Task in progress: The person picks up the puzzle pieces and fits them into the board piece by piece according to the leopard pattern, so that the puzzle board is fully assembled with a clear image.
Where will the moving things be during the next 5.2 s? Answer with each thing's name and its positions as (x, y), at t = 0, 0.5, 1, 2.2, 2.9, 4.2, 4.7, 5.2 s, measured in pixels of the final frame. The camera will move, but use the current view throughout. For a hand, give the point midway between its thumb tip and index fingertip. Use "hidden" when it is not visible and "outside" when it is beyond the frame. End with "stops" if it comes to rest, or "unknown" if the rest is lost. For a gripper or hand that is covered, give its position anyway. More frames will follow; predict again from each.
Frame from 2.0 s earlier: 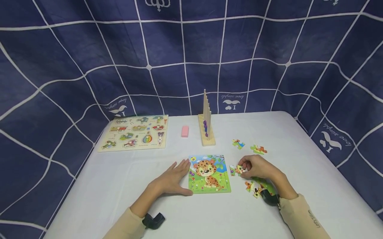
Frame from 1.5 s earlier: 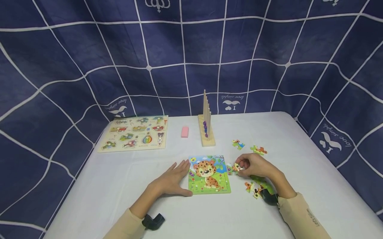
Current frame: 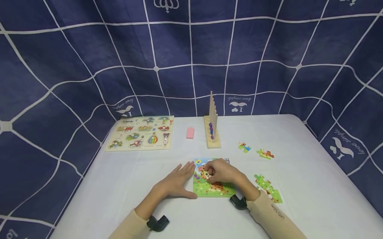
right hand: (204, 180) (204, 179) (203, 178) (200, 179) (220, 173) (261, 165) (263, 177) (262, 203)

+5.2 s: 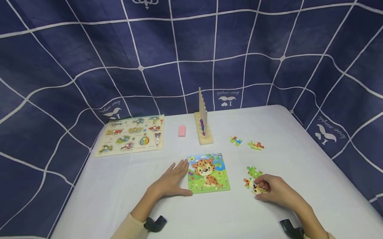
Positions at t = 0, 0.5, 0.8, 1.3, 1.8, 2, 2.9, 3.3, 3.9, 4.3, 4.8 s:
leopard face puzzle piece: (254, 187) (254, 185) (252, 186) (247, 186) (247, 186) (247, 186) (248, 184) (245, 174) (220, 170) (208, 170) (206, 170)
right hand: (255, 194) (256, 193) (256, 194) (252, 186) (250, 192) (249, 192) (254, 189) (251, 176) (223, 167) (210, 169) (208, 169)

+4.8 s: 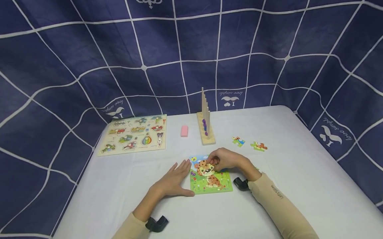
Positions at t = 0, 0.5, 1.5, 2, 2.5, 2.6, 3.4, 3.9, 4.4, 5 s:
right hand: (210, 170) (209, 171) (206, 174) (206, 174) (207, 177) (206, 177) (210, 168) (220, 158) (233, 151) (240, 145)

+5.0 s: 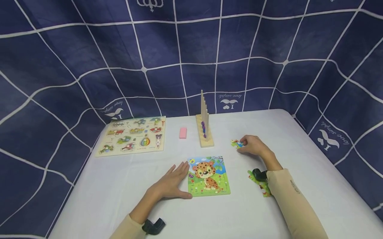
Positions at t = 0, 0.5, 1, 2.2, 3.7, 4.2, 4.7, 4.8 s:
blue and green puzzle piece: (238, 144) (237, 144) (236, 144) (229, 155) (220, 171) stops
right hand: (239, 147) (240, 148) (239, 148) (233, 158) (221, 176) stops

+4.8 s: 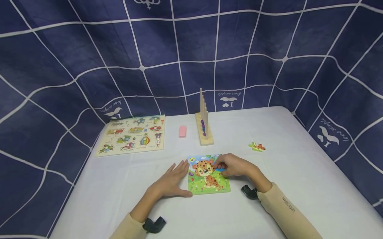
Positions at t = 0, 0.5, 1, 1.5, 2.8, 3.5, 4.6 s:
right hand: (217, 174) (216, 176) (216, 176) (217, 175) (242, 158) (249, 172) (252, 174)

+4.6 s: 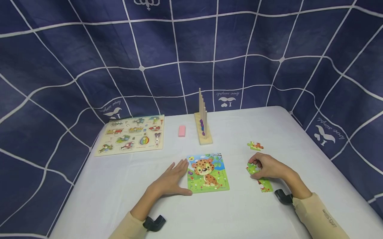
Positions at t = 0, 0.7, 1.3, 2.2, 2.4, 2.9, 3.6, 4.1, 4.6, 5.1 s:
green grass corner puzzle piece: (253, 170) (253, 171) (251, 168) (219, 170) (211, 174) (198, 181) stops
right hand: (250, 173) (252, 174) (250, 171) (217, 172) (209, 177) (197, 184) stops

